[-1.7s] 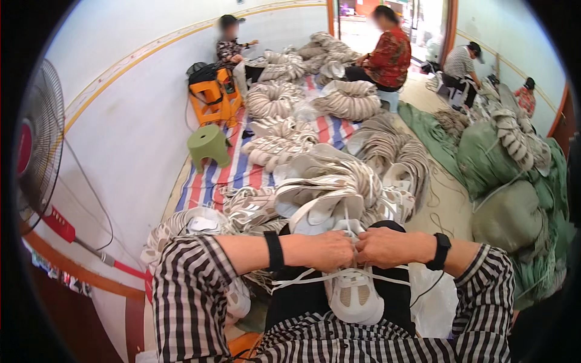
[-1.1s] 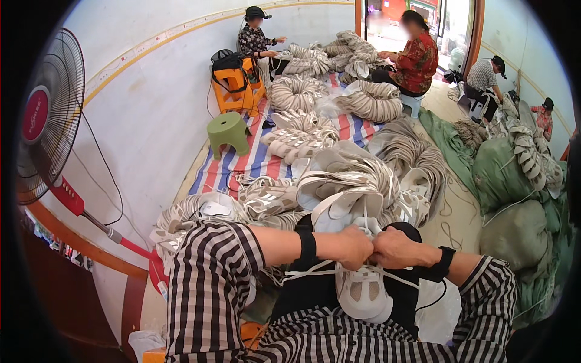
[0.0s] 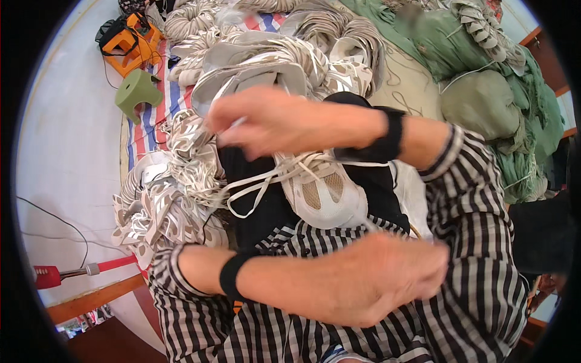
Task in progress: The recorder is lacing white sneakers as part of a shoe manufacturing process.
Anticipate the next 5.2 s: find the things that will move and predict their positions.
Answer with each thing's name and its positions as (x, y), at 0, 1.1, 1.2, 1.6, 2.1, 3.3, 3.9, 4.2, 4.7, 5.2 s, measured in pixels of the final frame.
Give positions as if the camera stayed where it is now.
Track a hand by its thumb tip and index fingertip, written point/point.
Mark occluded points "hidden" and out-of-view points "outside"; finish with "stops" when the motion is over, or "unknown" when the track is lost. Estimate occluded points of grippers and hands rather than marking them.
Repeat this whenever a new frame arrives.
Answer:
white shoelace: (298, 167) (311, 154) (311, 155) (309, 154) stops
left hand: (441, 295)/(427, 287) (265, 151)/(267, 140) (259, 159)/(261, 148) (255, 173)/(255, 165) (255, 182)/(255, 175) (257, 183)/(260, 175) (255, 184)/(258, 176) (256, 178)/(257, 169) (236, 174)/(237, 165) (214, 176)/(213, 167)
right hand: (226, 139)/(226, 135) (503, 192)/(467, 49) (515, 180)/(484, 55) (542, 180)/(527, 81) (538, 179)/(533, 104) (529, 143)/(528, 95) (531, 136)/(535, 93) (452, 156)/(472, 112) (359, 141)/(356, 133) (406, 140)/(407, 142)

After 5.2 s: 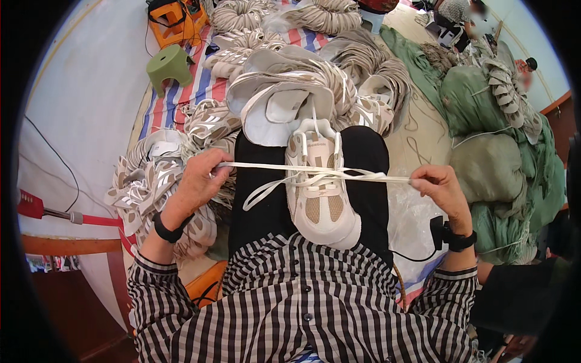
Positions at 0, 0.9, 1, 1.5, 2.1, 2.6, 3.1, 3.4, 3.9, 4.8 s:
left hand: (227, 169)/(229, 161) (207, 156)/(214, 153) (204, 157)/(210, 156) (160, 161)/(163, 163) (276, 178)/(285, 162) (284, 166)/(286, 164) (253, 168)/(248, 167) (198, 159)/(195, 159) (282, 197)/(283, 178) (289, 174)/(291, 176)
right hand: (410, 184)/(411, 186) (386, 179)/(382, 163) (373, 185)/(368, 167) (417, 139)/(416, 149) (363, 198)/(353, 186) (359, 170)/(360, 168) (360, 160)/(352, 168) (334, 167)/(337, 172) (347, 175)/(346, 163) (394, 156)/(395, 153)

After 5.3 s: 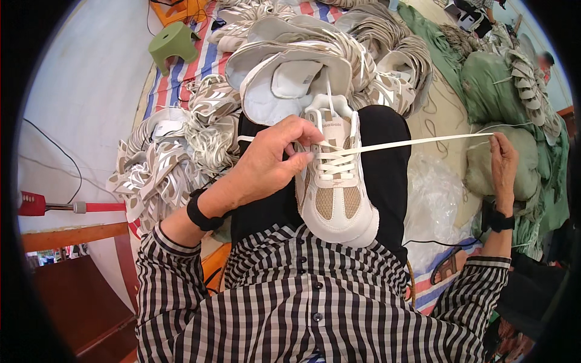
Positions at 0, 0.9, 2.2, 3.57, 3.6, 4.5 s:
white shoelace: (340, 156) (334, 157) (334, 155) (329, 159) stops
left hand: (307, 160)/(319, 145) (268, 146)/(267, 143) (146, 137)/(146, 129) (123, 185)/(124, 182) (123, 185)/(125, 182) (268, 181)/(276, 174)
right hand: (493, 138)/(494, 137) (390, 154)/(382, 140) (507, 177)/(506, 172) (364, 151)/(368, 149) (364, 151)/(369, 150) (359, 147)/(360, 145)

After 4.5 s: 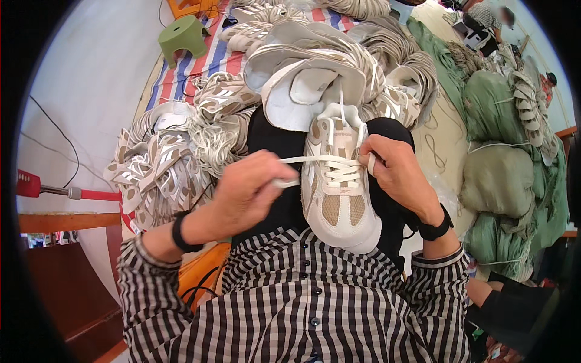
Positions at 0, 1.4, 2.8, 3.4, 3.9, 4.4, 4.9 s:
white shoelace: (339, 167) (347, 170) (349, 172) (345, 177) (340, 173) (330, 180) (339, 176)
left hand: (278, 183)/(288, 177) (327, 157)/(336, 141) (323, 158)/(347, 144) (314, 161)/(327, 156) (327, 154)/(320, 154) (346, 283)/(358, 275) (473, 330)/(481, 315)
right hand: (368, 157)/(369, 156) (369, 158)/(369, 162) (376, 162)/(368, 156) (361, 160)/(362, 160) (347, 134)/(349, 141) (307, 148)/(312, 147) (332, 116)/(326, 110)

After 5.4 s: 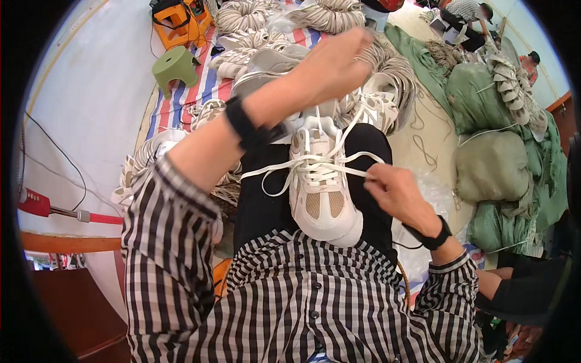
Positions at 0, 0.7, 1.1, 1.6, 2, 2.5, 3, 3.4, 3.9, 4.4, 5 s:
left hand: (366, 65)/(367, 59) (308, 157)/(307, 154) (211, 175)/(207, 179) (180, 165)/(178, 169) (195, 166)/(194, 167) (175, 158)/(173, 160) (286, 181)/(287, 167) (301, 169)/(299, 162) (293, 160)/(301, 154) (298, 164)/(304, 161) (300, 161)/(307, 157)
right hand: (372, 183)/(372, 176) (413, 127)/(399, 131) (366, 150)/(362, 159) (348, 158)/(346, 158) (348, 157)/(352, 172) (344, 152)/(338, 157) (336, 158)/(334, 151) (331, 155)/(333, 152) (341, 145)/(341, 140) (439, 129)/(443, 130) (479, 120)/(482, 122)

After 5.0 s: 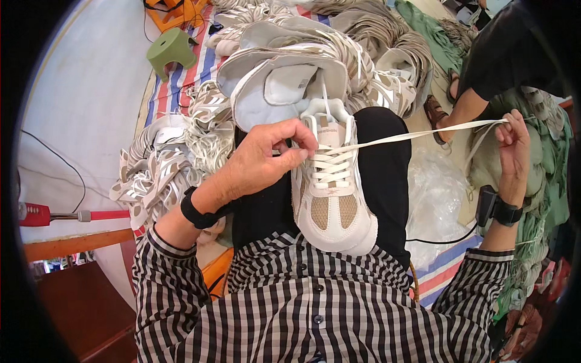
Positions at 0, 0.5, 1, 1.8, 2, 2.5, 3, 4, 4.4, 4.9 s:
white shoelace: (337, 157) (332, 158) (329, 160) (329, 163) (329, 165) (327, 162) (331, 166) (331, 167) (330, 159) (216, 229)
left hand: (303, 155)/(312, 149) (286, 160)/(293, 147) (289, 154)/(290, 147) (288, 158)/(291, 152) (280, 165)/(289, 150) (254, 154)/(260, 139) (240, 159)/(245, 143) (194, 167)/(196, 160) (151, 161)/(150, 160) (118, 205)/(104, 169)
right hand: (508, 114)/(511, 117) (415, 150)/(412, 134) (352, 163)/(353, 155) (350, 165)/(352, 150) (357, 164)/(356, 155) (356, 165)/(353, 154) (372, 161)/(365, 144) (393, 145)/(390, 139) (433, 155)/(431, 149) (257, 232)/(236, 183)

